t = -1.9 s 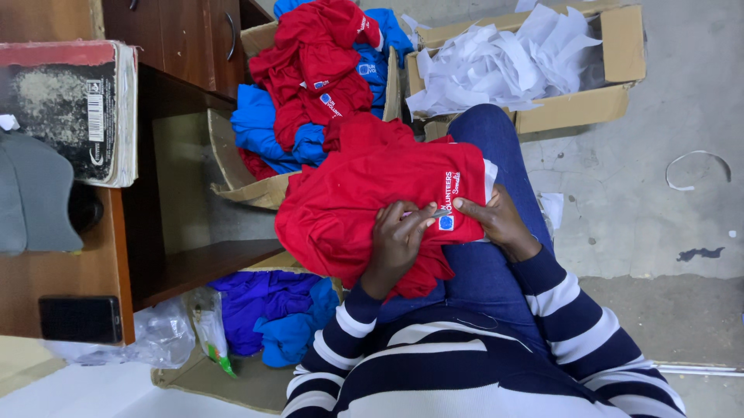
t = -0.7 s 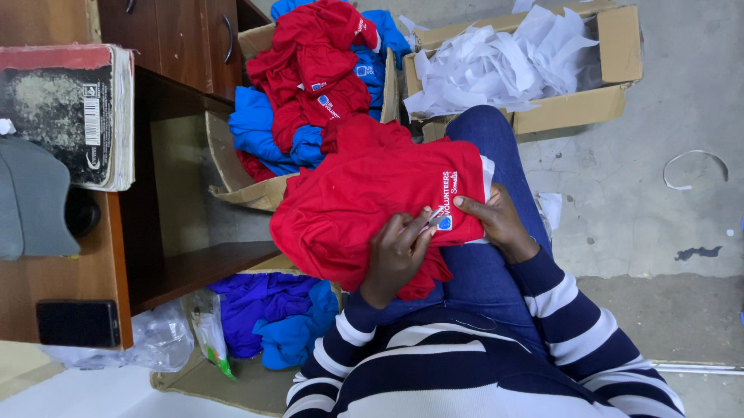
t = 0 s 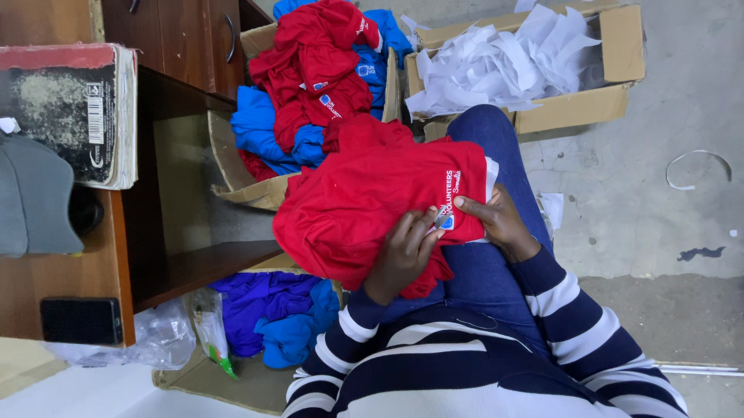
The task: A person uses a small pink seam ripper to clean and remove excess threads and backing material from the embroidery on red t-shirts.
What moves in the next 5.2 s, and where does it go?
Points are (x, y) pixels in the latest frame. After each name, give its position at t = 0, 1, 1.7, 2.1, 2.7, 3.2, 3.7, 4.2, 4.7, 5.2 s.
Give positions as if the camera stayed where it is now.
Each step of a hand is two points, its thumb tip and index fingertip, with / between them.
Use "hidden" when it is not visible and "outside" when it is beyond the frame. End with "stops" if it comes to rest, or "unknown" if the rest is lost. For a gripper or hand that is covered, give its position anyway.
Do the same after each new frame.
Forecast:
small pink seam ripper: (436, 221) (426, 217) (433, 216) (432, 215) (439, 216) (441, 216) (443, 213) (443, 214) (442, 201) (446, 204)
left hand: (447, 240)/(444, 219) (431, 231)/(435, 215) (435, 232)/(433, 215) (434, 231)/(432, 214) (441, 233)/(445, 209) (443, 231)/(447, 209) (442, 229)/(447, 211) (439, 229)/(444, 212) (447, 217)/(443, 196) (451, 220)/(446, 201)
right hand: (451, 204)/(452, 197) (450, 209)/(451, 196) (451, 206)/(452, 196) (451, 207)/(453, 198) (456, 202)/(460, 200) (456, 200)/(462, 200) (456, 201)/(459, 198) (455, 205)/(459, 202) (459, 207)/(450, 198) (474, 196)/(454, 200)

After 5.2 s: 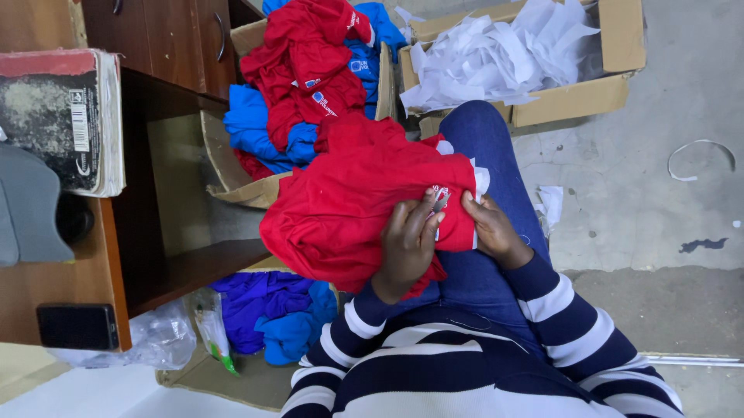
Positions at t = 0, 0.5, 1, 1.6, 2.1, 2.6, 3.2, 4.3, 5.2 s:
small pink seam ripper: (437, 204) (430, 203) (428, 201) (427, 204) (312, 167) (302, 121) (286, 123) (425, 203) (434, 206)
red embroidered t-shirt: (365, 207) (364, 207) (362, 205) (362, 207) (398, 208) (391, 196) (389, 183) (492, 188) (492, 188)
red embroidered t-shirt: (302, 85) (302, 85) (302, 85) (302, 85) (302, 85) (286, 71) (285, 59) (354, 192) (362, 199)
left hand: (442, 221)/(436, 201) (433, 220)/(427, 204) (432, 216)/(425, 200) (432, 215)/(429, 200) (326, 172)/(319, 155) (314, 112)/(322, 109) (271, 91)/(277, 89) (432, 220)/(419, 182) (438, 223)/(431, 197)
right hand: (466, 195)/(446, 199) (465, 200)/(448, 193) (464, 203)/(445, 191) (465, 199)/(446, 193) (550, 196)/(555, 184) (390, 258)/(376, 214) (392, 252)/(379, 212) (447, 219)/(450, 199) (456, 201)/(452, 189)

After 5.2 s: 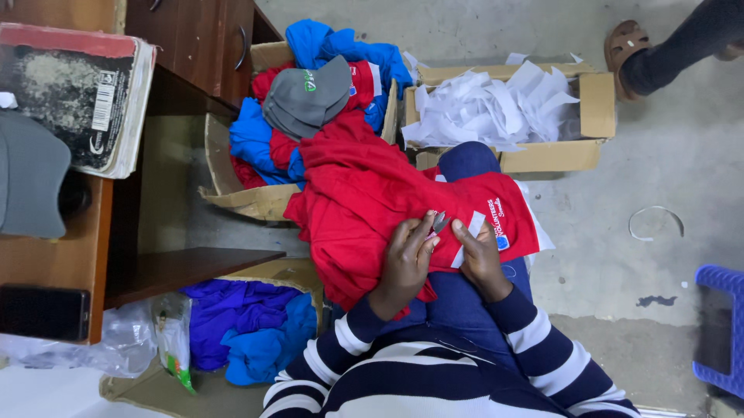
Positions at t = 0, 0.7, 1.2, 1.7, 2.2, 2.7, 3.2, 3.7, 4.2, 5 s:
small pink seam ripper: (435, 228) (432, 227) (430, 227) (430, 224) (409, 220) (407, 225) (407, 229) (408, 230) (415, 229) (411, 236)
left hand: (437, 244)/(433, 219) (433, 247)/(430, 223) (434, 245)/(436, 225) (429, 243)/(427, 223) (414, 235)/(421, 215) (415, 245)/(419, 224) (415, 246)/(421, 230) (413, 247)/(422, 231) (417, 243)/(421, 227) (420, 249)/(420, 228)

